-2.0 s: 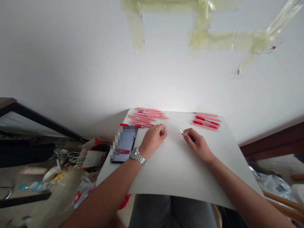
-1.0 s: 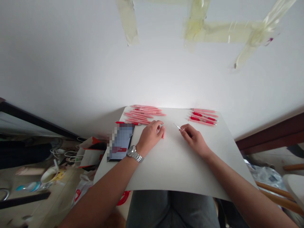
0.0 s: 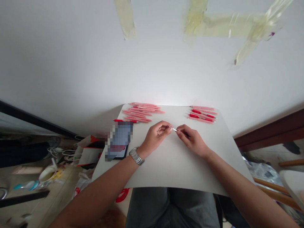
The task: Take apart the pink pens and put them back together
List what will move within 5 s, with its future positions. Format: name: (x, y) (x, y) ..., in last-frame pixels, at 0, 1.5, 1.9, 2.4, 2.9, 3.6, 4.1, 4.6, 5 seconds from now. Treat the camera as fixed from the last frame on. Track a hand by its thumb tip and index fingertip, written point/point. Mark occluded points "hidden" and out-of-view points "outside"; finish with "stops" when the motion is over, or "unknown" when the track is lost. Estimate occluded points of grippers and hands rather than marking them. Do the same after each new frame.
left hand: (173, 129)/(172, 129) (159, 124)/(161, 123) (158, 127)/(159, 125) (159, 127)/(161, 127) (160, 126)/(161, 127) (161, 122)/(163, 123) (171, 128)/(171, 127) (171, 128)/(171, 128) (168, 124)/(166, 126)

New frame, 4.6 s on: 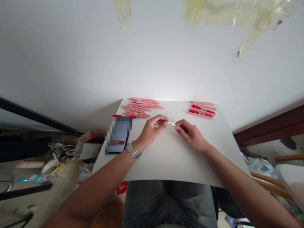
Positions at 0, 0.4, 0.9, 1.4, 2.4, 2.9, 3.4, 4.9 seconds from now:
white pen refill: (174, 125) (173, 123) (168, 119) (166, 120) (171, 129) (176, 127) (174, 129) (174, 132)
left hand: (170, 123)/(170, 123) (167, 119)/(165, 121) (158, 113)/(157, 115) (164, 117)/(163, 121) (168, 121)/(167, 124) (166, 122)/(166, 120) (163, 120)/(163, 120) (168, 125)/(171, 124)
right hand: (177, 128)/(177, 129) (177, 128)/(177, 127) (178, 127)/(179, 126) (178, 126)/(179, 127) (173, 132)/(174, 133) (177, 128)/(180, 131) (175, 129)/(178, 132) (177, 127)/(174, 117)

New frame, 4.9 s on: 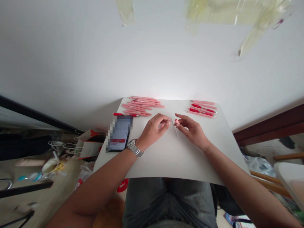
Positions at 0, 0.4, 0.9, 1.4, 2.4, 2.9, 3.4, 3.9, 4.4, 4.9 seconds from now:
pink pen barrel: (179, 123) (177, 126) (174, 121) (169, 116) (172, 119) (171, 120) (171, 120) (178, 121) (189, 117) (188, 117)
left hand: (169, 123)/(171, 123) (173, 126)/(174, 124) (167, 118)/(166, 118) (162, 115)/(162, 115) (170, 122)/(168, 122) (170, 122)/(167, 123) (171, 123)/(169, 124) (174, 126)/(173, 126) (169, 124)/(170, 122) (169, 125)/(169, 123)
right hand: (177, 126)/(175, 116) (175, 129)/(175, 122) (180, 123)/(180, 118) (183, 119)/(181, 121) (183, 118)/(180, 116) (184, 116)/(182, 115) (182, 117)/(180, 116) (182, 117)/(185, 119) (189, 113)/(194, 115) (186, 115)/(193, 115)

